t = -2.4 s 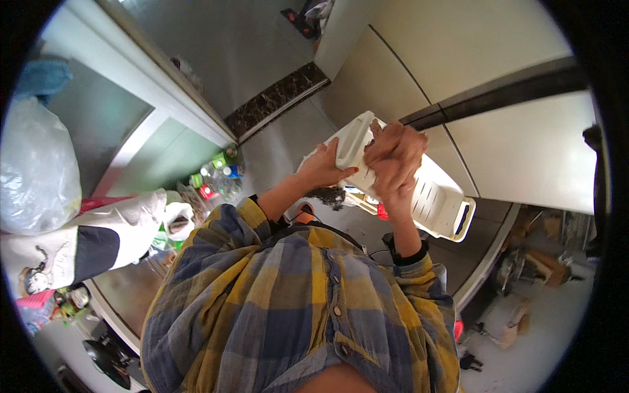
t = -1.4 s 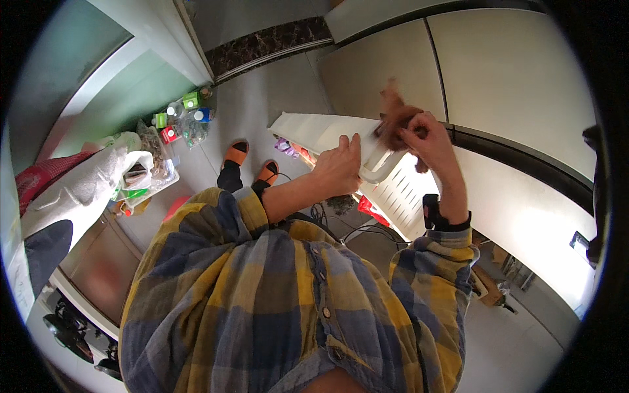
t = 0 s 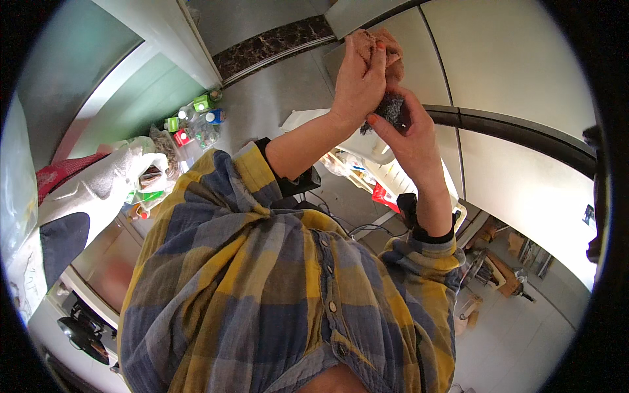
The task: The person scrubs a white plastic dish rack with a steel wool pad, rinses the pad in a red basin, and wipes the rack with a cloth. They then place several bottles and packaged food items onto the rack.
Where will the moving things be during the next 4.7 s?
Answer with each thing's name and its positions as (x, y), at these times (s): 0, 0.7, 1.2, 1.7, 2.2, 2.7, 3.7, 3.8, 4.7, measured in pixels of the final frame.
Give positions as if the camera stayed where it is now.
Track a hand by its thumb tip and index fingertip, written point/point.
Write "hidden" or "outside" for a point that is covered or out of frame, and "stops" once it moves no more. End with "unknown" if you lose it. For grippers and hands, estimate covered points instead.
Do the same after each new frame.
white plastic tiered rack: (378, 167) (378, 167) (378, 167) (378, 167) (363, 115) (362, 103) (351, 101) (353, 106) (359, 143)
brown cloth: (385, 57) (362, 123) (385, 104) (447, 166) (410, 140) (411, 145) (416, 145) (415, 150) (449, 187)
steel wool pad: (387, 110) (406, 79) (390, 60) (328, 62) (368, 128) (375, 122) (338, 121) (369, 129) (339, 115)
left hand: (381, 48)/(378, 45) (384, 88)/(384, 77) (387, 44)/(398, 43) (342, 79)/(335, 60) (365, 134)/(372, 116) (367, 124)/(372, 114) (338, 123)/(336, 115) (361, 132)/(362, 116) (336, 119)/(338, 112)
right hand: (373, 114)/(381, 91) (406, 89)/(416, 70) (373, 114)/(418, 73) (464, 167)/(458, 149) (397, 135)/(421, 114) (400, 139)/(427, 120) (406, 141)/(428, 124) (407, 144)/(429, 128) (439, 186)/(458, 182)

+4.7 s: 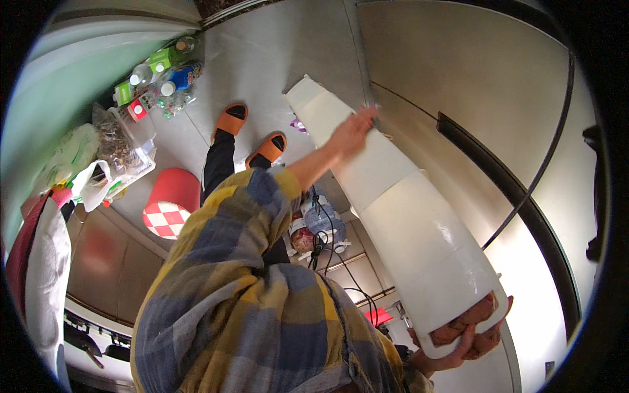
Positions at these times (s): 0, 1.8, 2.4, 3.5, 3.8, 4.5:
white plastic tiered rack: (398, 211) (395, 203) (395, 199) (381, 185) (386, 194) (400, 212)
steel wool pad: (372, 118) (375, 132) (378, 168) (313, 108) (380, 152) (384, 172)
left hand: (366, 123)/(372, 110) (374, 140)/(379, 122) (374, 172)/(383, 154) (315, 109)/(315, 104) (374, 156)/(383, 139) (383, 180)/(388, 162)
right hand: (464, 327)/(484, 319) (480, 327)/(494, 321) (480, 311)/(495, 309) (474, 279)/(492, 280) (471, 285)/(490, 287) (466, 320)/(490, 322)

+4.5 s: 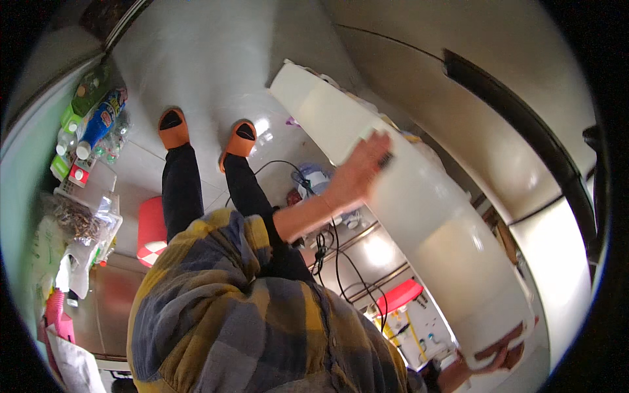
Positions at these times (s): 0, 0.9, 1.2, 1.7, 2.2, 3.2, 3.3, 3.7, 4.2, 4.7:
white plastic tiered rack: (413, 201) (475, 299) (478, 323) (470, 325) (473, 325) (479, 333) (479, 334) (476, 328) (475, 335) (479, 334)
brown cloth: (501, 349) (494, 335) (495, 336) (494, 335) (496, 327) (497, 326) (497, 328) (508, 316) (502, 324) (503, 325)
steel wool pad: (384, 159) (493, 336) (488, 260) (472, 331) (470, 344) (460, 343) (462, 344) (508, 311) (501, 318) (461, 338)
left hand: (384, 172)/(387, 141) (485, 346)/(511, 317) (489, 261)/(506, 238) (469, 329)/(493, 309) (459, 345)/(487, 336) (446, 345)/(474, 341) (450, 345)/(474, 342) (506, 311)/(513, 310) (493, 320)/(504, 318) (457, 341)/(463, 338)
right hand: (492, 341)/(517, 341) (500, 332)/(512, 313) (504, 329)/(503, 332) (503, 334)/(518, 316) (504, 326)/(522, 307) (500, 329)/(513, 311) (501, 329)/(518, 312) (510, 319)/(528, 299) (501, 328)/(517, 314) (502, 330)/(522, 315)

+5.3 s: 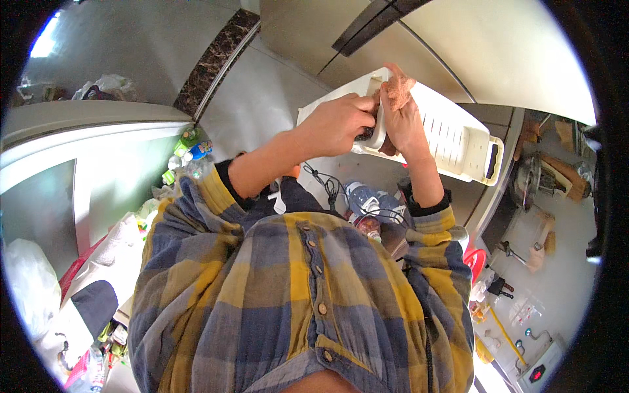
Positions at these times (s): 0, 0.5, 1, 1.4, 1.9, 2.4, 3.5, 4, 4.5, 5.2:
white plastic tiered rack: (408, 126) (401, 125) (405, 124) (404, 129) (401, 126) (403, 129) (427, 138) (427, 138) (427, 138) (427, 131)
brown cloth: (397, 94) (394, 91) (400, 84) (397, 93) (397, 90) (399, 93) (415, 171) (432, 191) (340, 114) (386, 64)
steel wool pad: (366, 131) (341, 120) (333, 157) (364, 142) (368, 135) (360, 77) (403, 217) (431, 225) (404, 192) (396, 191)
left hand: (362, 129)/(373, 126) (337, 119)/(344, 115) (330, 154)/(336, 154) (355, 143)/(357, 136) (360, 133)/(361, 129) (357, 72)/(357, 64) (408, 206)/(419, 205) (430, 211)/(439, 203) (332, 97)/(342, 62) (394, 78)/(402, 52)
right hand: (385, 86)/(388, 67) (385, 87)/(387, 66) (390, 83)/(387, 66) (388, 89)/(389, 71) (387, 86)/(388, 66) (386, 86)/(387, 72) (410, 209)/(432, 162) (432, 227)/(444, 208) (400, 141)/(397, 134) (378, 135)/(379, 133)

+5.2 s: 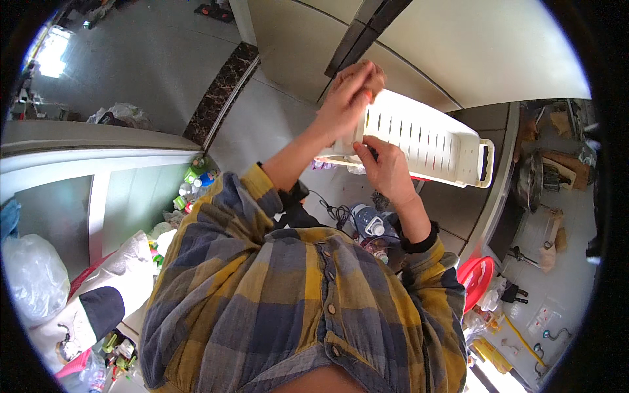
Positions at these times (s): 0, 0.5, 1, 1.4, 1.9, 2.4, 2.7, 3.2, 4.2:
white plastic tiered rack: (403, 140) (388, 138) (389, 138) (385, 140) (366, 137) (343, 136) (346, 140) (367, 154) (390, 174)
brown cloth: (359, 84) (341, 145) (333, 100) (335, 121) (316, 162) (331, 136) (327, 129) (315, 131) (310, 155)
steel wool pad: (380, 199) (365, 175) (372, 166) (378, 159) (376, 174) (374, 190) (372, 199) (388, 208) (413, 213)
left hand: (367, 95)/(372, 70) (336, 161)/(349, 147) (357, 129)/(364, 114) (344, 152)/(355, 143) (323, 169)/(332, 157) (346, 162)/(358, 132) (340, 144)/(354, 126) (327, 133)/(333, 124) (314, 153)/(318, 150)
right hand: (358, 149)/(361, 148) (361, 151)/(365, 155) (360, 151)/(371, 157) (360, 153)/(372, 152) (361, 145)/(372, 146) (376, 140)/(378, 124) (388, 145)/(397, 125) (408, 150)/(437, 147) (433, 143)/(459, 142)

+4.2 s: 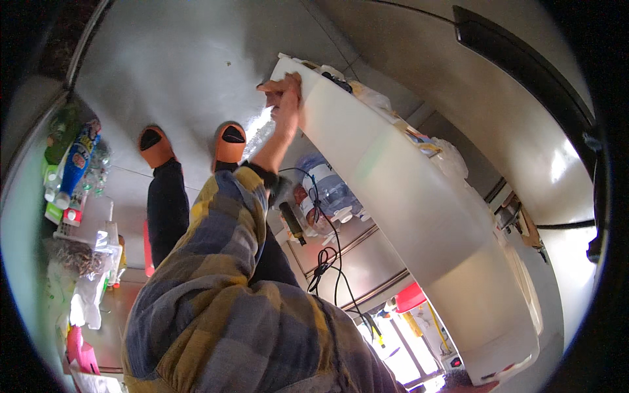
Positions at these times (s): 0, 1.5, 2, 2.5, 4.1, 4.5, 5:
white plastic tiered rack: (413, 201) (473, 313) (471, 331) (477, 325) (490, 335) (488, 343) (495, 358)
brown cloth: (278, 91) (423, 264) (411, 305) (440, 332) (491, 347) (475, 359) (469, 371)
steel wool pad: (455, 378) (443, 375) (441, 380) (444, 374) (444, 378) (441, 382) hidden
left hand: (289, 93)/(293, 82) (431, 295)/(430, 264) (413, 331)/(420, 302) (428, 361)/(445, 329) (472, 368)/(500, 340) (463, 377)/(490, 344) (453, 383)/(480, 355)
right hand: (502, 375)/(512, 352) (486, 364)/(501, 339) (486, 370)/(503, 345) (487, 363)/(499, 340) (488, 362)/(501, 340) (485, 366)/(500, 344) (481, 368)/(502, 350)

